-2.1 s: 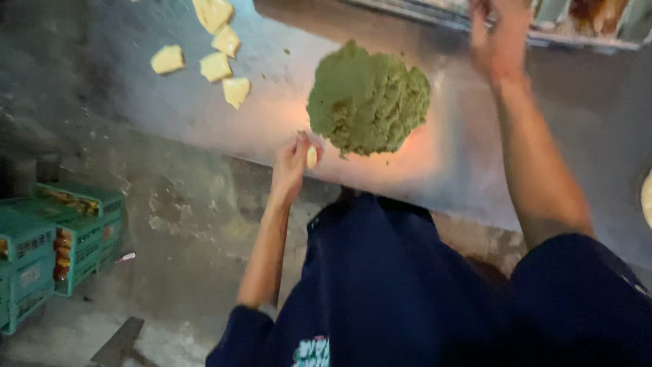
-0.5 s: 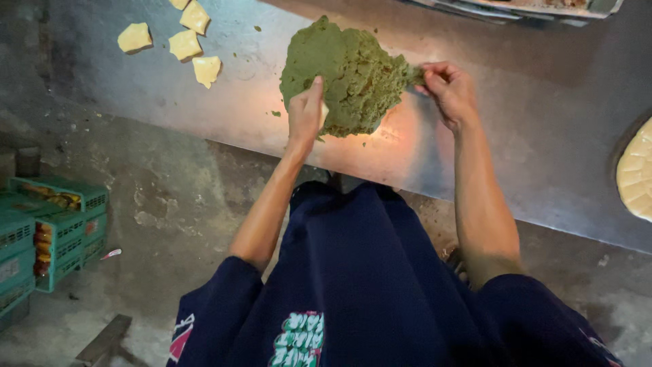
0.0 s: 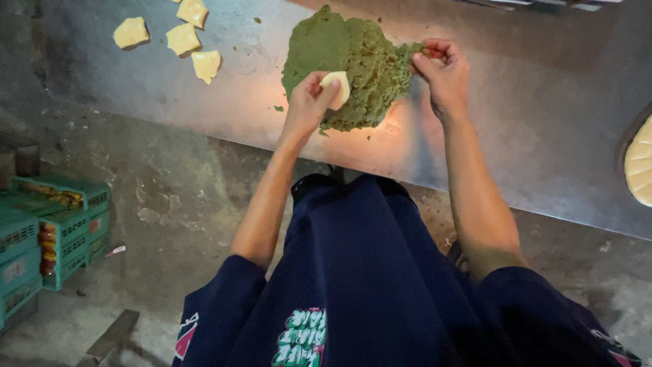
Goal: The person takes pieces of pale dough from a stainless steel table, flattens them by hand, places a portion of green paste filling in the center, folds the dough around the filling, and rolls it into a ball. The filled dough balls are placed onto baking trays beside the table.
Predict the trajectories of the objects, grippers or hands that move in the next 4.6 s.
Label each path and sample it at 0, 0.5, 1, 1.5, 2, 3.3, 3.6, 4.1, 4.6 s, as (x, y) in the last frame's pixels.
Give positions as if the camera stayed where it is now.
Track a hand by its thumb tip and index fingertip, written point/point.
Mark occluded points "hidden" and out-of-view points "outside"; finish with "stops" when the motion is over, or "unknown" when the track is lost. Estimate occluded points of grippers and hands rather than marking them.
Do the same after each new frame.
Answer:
pale dough piece: (337, 89) (347, 94) (361, 74) (326, 85) (348, 93) (494, 114) (476, 115) (481, 133) (478, 129)
portion of green paste: (413, 50) (408, 52) (384, 62) (392, 60) (403, 66) (495, 122) hidden hidden hidden
left hand: (332, 78)/(333, 83) (345, 91)/(345, 82) (358, 73)/(359, 60) (316, 83)/(323, 75) (345, 85)/(348, 78) (489, 119)/(493, 101) (467, 124)/(467, 104) (474, 130)/(481, 120) (476, 125)/(488, 108)
right hand: (416, 54)/(424, 45) (405, 62)/(404, 40) (382, 71)/(389, 54) (381, 64)/(386, 52) (403, 73)/(402, 60) (495, 123)/(505, 114) (486, 127)/(490, 120) (480, 136)/(486, 125) (470, 146)/(498, 111)

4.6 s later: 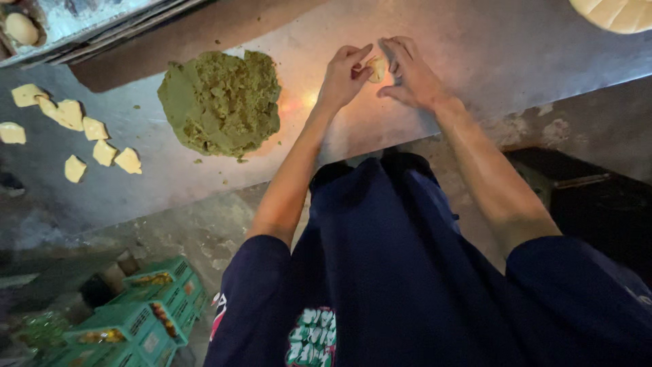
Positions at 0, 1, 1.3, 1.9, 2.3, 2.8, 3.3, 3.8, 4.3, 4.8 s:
pale dough piece: (376, 69) (381, 73) (375, 73) (398, 53) (398, 56) (397, 48) (397, 52) stops
left hand: (375, 64)/(375, 41) (377, 73)/(377, 54) (374, 72)/(377, 55) (339, 84)/(334, 55) (297, 125)/(299, 112) (300, 156)/(298, 145) (296, 145)/(297, 135) (286, 150)/(288, 139) (302, 150)/(304, 139) (365, 108)/(370, 87)
right hand: (375, 91)/(377, 43) (384, 65)/(376, 57) (377, 68)/(376, 63) (398, 48)/(395, 41) (406, 58)/(395, 52) (411, 51)/(392, 41) (409, 56)/(393, 44) (413, 54)/(406, 40) (400, 40)/(396, 30) outside

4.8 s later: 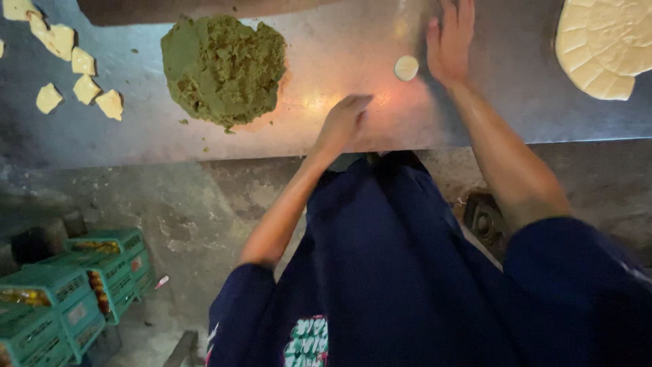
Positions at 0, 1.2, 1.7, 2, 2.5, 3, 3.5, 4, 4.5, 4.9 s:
pale dough piece: (406, 68) (406, 68) outside hidden hidden hidden hidden hidden hidden hidden
pale dough piece: hidden hidden hidden hidden hidden (620, 90) (441, 79) (251, 122) (243, 122) (248, 134)
left hand: (364, 111)/(373, 93) (379, 74)/(369, 40) (231, 167)/(232, 160) (202, 182)/(202, 176) (246, 135)/(251, 124) (383, 114)/(389, 108) (424, 92)/(418, 59) (256, 117)/(258, 108) (230, 101)/(246, 110) (239, 109)/(252, 127)
right hand: (430, 16)/outside (416, 52)/(421, 29) outside unknown

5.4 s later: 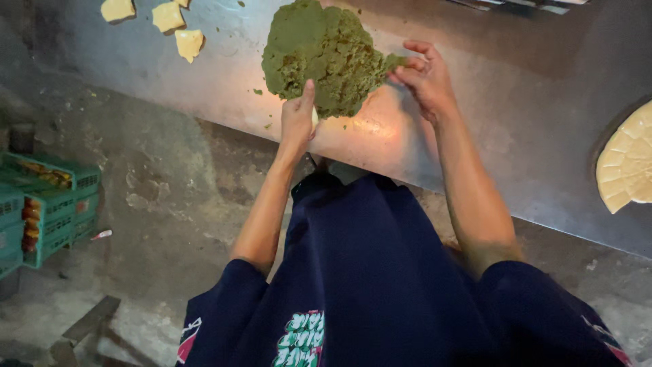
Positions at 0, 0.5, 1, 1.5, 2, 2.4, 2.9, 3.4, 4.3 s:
pale dough piece: (314, 116) (319, 90) (346, 66) (387, 61) (464, 114) (455, 129) (461, 128) (459, 131) (471, 120)
portion of green paste: (395, 63) (384, 52) (374, 56) (388, 73) hidden hidden hidden hidden hidden
left hand: (309, 84)/(311, 116) (316, 65)/(320, 86) (338, 58)/(341, 48) (378, 72)/(383, 54) (456, 111)/(464, 93) (449, 131)/(453, 113) (454, 122)/(468, 108) (445, 130)/(443, 82) (364, 131)/(370, 121)
right hand: (394, 67)/(400, 48) (388, 53)/(391, 45) (376, 59)/(381, 45) (394, 80)/(398, 59) (468, 124)/(477, 108) (458, 124)/(457, 115) (462, 123)/(462, 111) (460, 123)/(462, 115) (471, 118)/(473, 107)

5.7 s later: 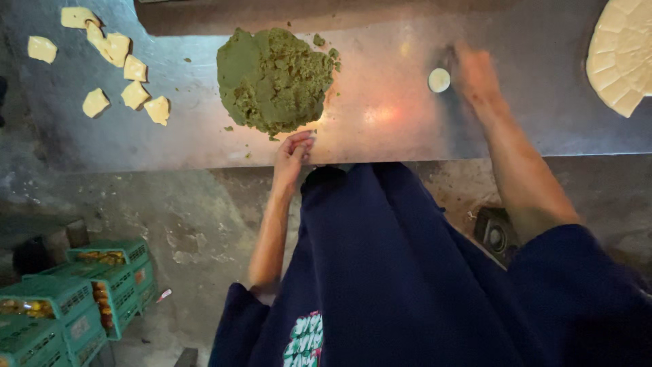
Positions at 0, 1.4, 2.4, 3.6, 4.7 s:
pale dough piece: (439, 80) outside outside outside outside
left hand: (306, 142)/(309, 132) (228, 159)/(229, 151) outside outside outside
right hand: (444, 52)/(444, 43) outside outside outside outside

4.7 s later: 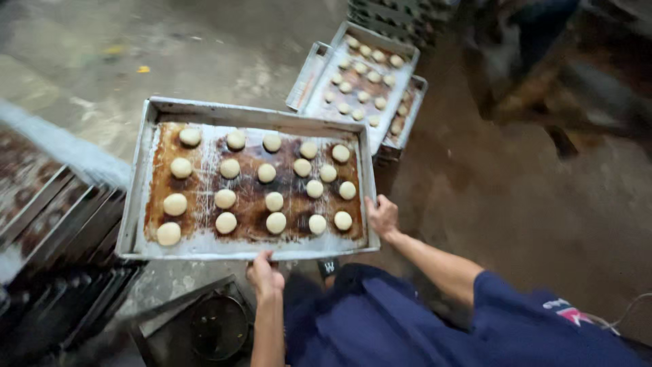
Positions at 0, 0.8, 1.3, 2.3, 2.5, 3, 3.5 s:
pale dough piece: (274, 201) (337, 111) (351, 99) (350, 101) (350, 101) hidden hidden
metal baking tray with dough balls: (253, 181) (341, 91) (353, 80) (354, 88) (354, 88) hidden hidden
left hand: (268, 252)/(266, 250) (320, 102)/(320, 102) (341, 79)/(329, 90) (319, 153)/(315, 152) (354, 181)/(348, 178) outside outside
right hand: (368, 200)/(377, 210) (396, 96)/(401, 110) (401, 75)/(414, 75) (316, 299)/(317, 310) (301, 339)/(306, 349) outside outside

